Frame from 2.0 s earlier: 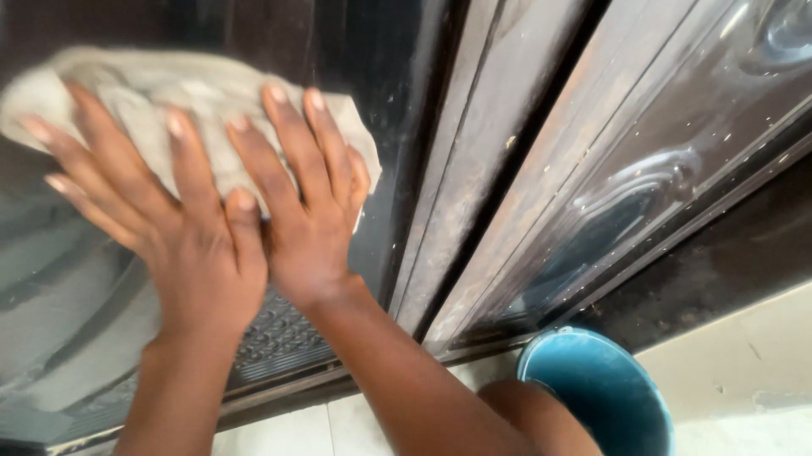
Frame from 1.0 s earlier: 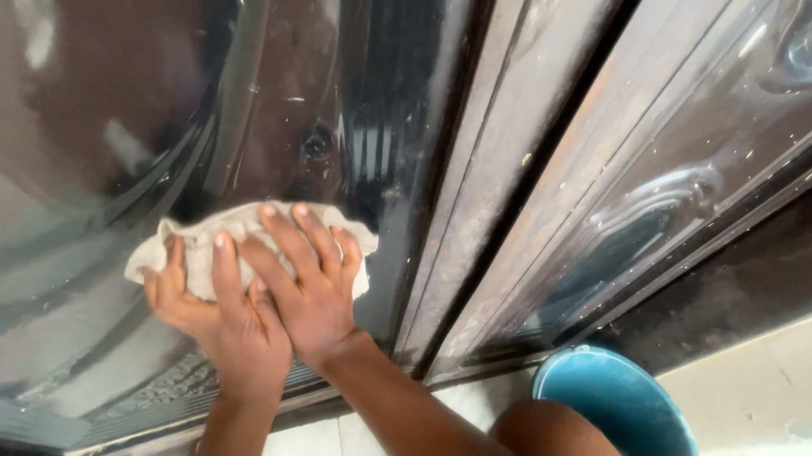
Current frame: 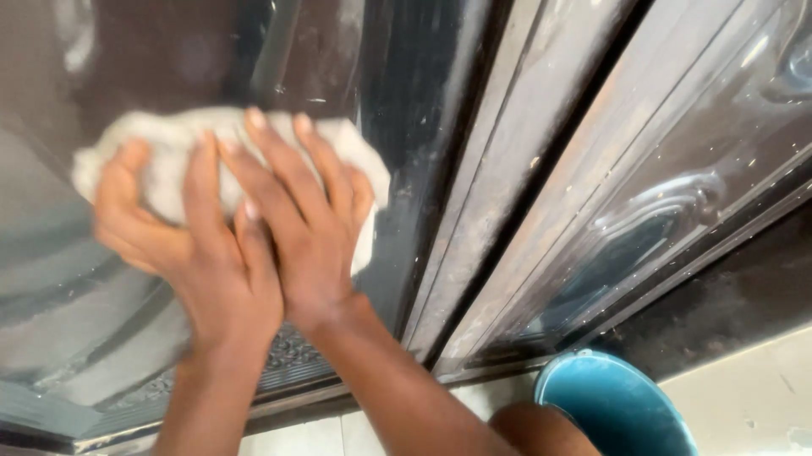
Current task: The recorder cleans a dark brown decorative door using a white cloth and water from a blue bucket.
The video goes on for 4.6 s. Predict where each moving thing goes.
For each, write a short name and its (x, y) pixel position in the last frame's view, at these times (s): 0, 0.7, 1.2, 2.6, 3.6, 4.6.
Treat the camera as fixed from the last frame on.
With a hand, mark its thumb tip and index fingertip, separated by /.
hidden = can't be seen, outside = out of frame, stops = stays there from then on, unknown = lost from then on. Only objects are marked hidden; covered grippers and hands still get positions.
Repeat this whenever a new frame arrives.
white cloth: (231, 171) (275, 249) (253, 96) (176, 248) outside outside
left hand: (240, 198)/(201, 145) (284, 267)/(262, 231) (282, 132)/(257, 60) (167, 284)/(122, 236) outside outside
right hand: (248, 198)/(234, 145) (284, 268)/(273, 236) (282, 132)/(284, 78) (171, 272)/(154, 236) outside outside

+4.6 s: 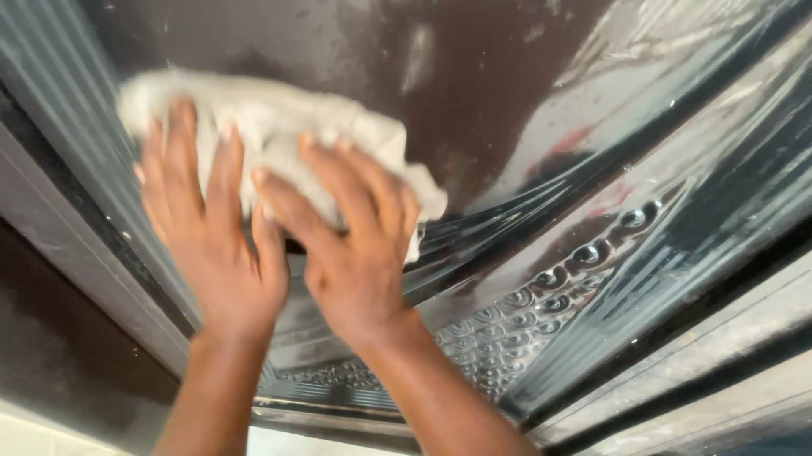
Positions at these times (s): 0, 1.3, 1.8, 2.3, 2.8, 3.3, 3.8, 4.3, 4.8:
white cloth: (277, 152) (178, 173) (180, 233) (130, 132) (218, 277) (143, 158) (198, 286) (268, 77) (368, 255)
left hand: (263, 201)/(238, 136) (135, 187)/(113, 137) (165, 244)/(147, 219) (75, 173)/(56, 113) (194, 280)/(131, 262) (111, 174)/(39, 127) (144, 281)/(105, 269) (202, 110)/(151, 46) (339, 264)/(302, 236)
right hand: (306, 207)/(260, 182) (163, 229)/(145, 196) (199, 280)/(174, 260) (149, 195)/(114, 164) (192, 313)/(171, 296) (155, 213)/(114, 183) (185, 313)/(166, 296) (263, 143)/(238, 110) (379, 287)/(363, 262)

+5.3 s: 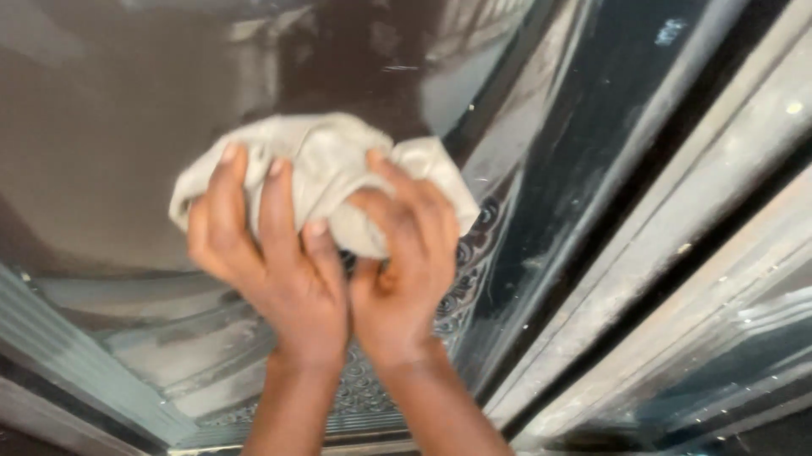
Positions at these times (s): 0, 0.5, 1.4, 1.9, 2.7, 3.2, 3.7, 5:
white cloth: (325, 184) (304, 236) (378, 158) (379, 288) (390, 239) (361, 196) (162, 197) (417, 183)
left hand: (314, 217)/(283, 163) (290, 255)/(258, 215) (368, 218)/(317, 154) (374, 324)/(359, 279) (389, 275)/(374, 217) (367, 230)/(373, 179) (127, 216)/(114, 152) (409, 214)/(414, 162)
right hand: (380, 231)/(357, 193) (355, 283)/(332, 243) (425, 216)/(415, 155) (381, 318)/(403, 283) (411, 275)/(414, 229) (382, 245)/(421, 176) (103, 246)/(135, 156) (430, 223)/(466, 160)

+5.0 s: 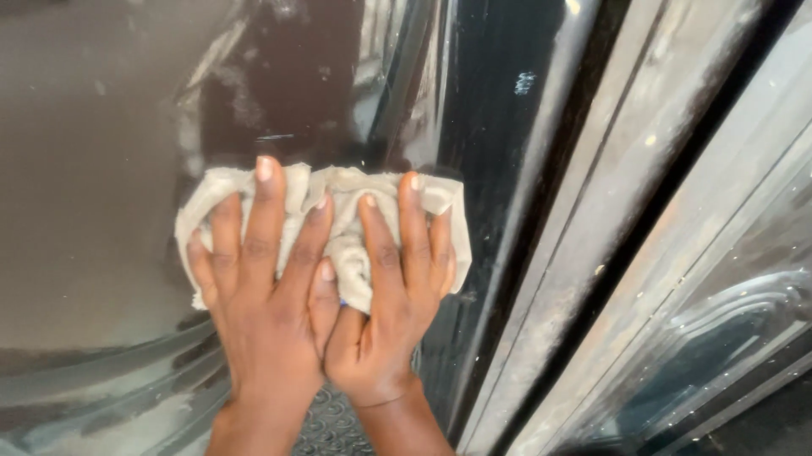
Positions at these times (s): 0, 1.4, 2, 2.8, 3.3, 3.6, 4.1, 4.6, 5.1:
white cloth: (324, 231) (287, 269) (180, 343) (175, 353) (262, 333) (161, 386) (82, 408) (154, 249) (193, 313)
left hand: (322, 261)/(323, 208) (290, 303)/(260, 246) (178, 368)/(166, 334) (195, 361)/(124, 356) (272, 357)/(247, 322) (173, 400)/(136, 372) (85, 425)/outside (174, 289)/(92, 201) (194, 357)/(167, 287)
right hand: (336, 271)/(367, 204) (331, 312)/(314, 250) (158, 386)/(198, 328) (179, 406)/(167, 354) (251, 382)/(271, 329) (141, 430)/(164, 377) outside/(46, 421) (227, 289)/(188, 239) (212, 351)/(196, 302)

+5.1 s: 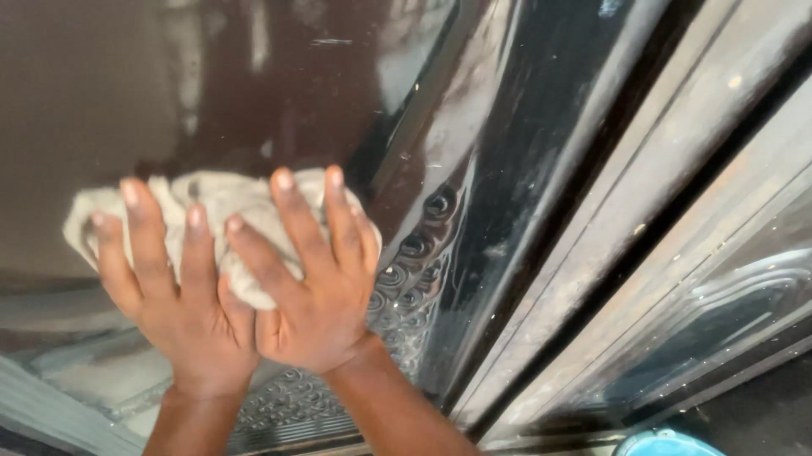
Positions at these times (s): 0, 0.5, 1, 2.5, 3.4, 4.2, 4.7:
white cloth: (226, 231) (213, 297) (208, 96) (259, 267) (228, 100) (209, 111) (246, 234)
left hand: (226, 275)/(199, 202) (215, 330)/(178, 275) (236, 145)/(211, 49) (252, 307)/(218, 243) (292, 212)/(209, 110) (246, 183)/(122, 80) (274, 304)/(220, 226)
right hand: (246, 270)/(231, 219) (218, 331)/(197, 298) (279, 177)/(271, 99) (255, 306)/(253, 263) (249, 176)/(232, 96) (254, 167)/(223, 89) (259, 273)/(262, 206)

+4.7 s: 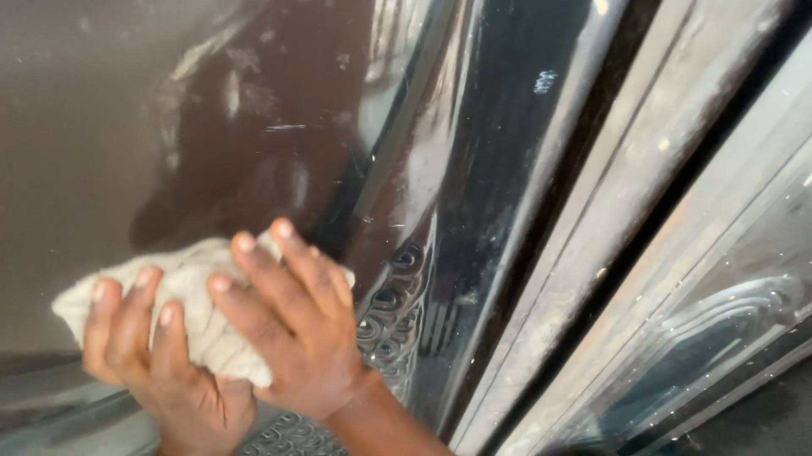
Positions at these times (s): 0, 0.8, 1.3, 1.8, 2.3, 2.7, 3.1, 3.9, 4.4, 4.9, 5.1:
white cloth: (206, 304) (201, 339) (195, 216) (212, 302) (225, 346) (223, 371) (207, 381) (224, 333) (208, 265) (263, 312) (241, 356)
left hand: (236, 375)/(178, 298) (217, 397)/(171, 327) (207, 264)/(137, 167) (237, 357)/(180, 296) (244, 395)/(195, 340) (248, 412)/(195, 373) (220, 430)/(176, 372) (234, 389)/(181, 329) (239, 336)/(166, 252) (275, 370)/(221, 307) (265, 410)/(193, 356)
right hand: (220, 343)/(222, 275) (220, 361)/(205, 315) (202, 270)/(205, 202) (232, 343)/(219, 290) (236, 365)/(227, 345) (240, 389)/(224, 378) (217, 411)/(200, 374) (230, 370)/(213, 330) (218, 319)/(219, 259) (256, 347)/(263, 305) (233, 389)/(218, 368)

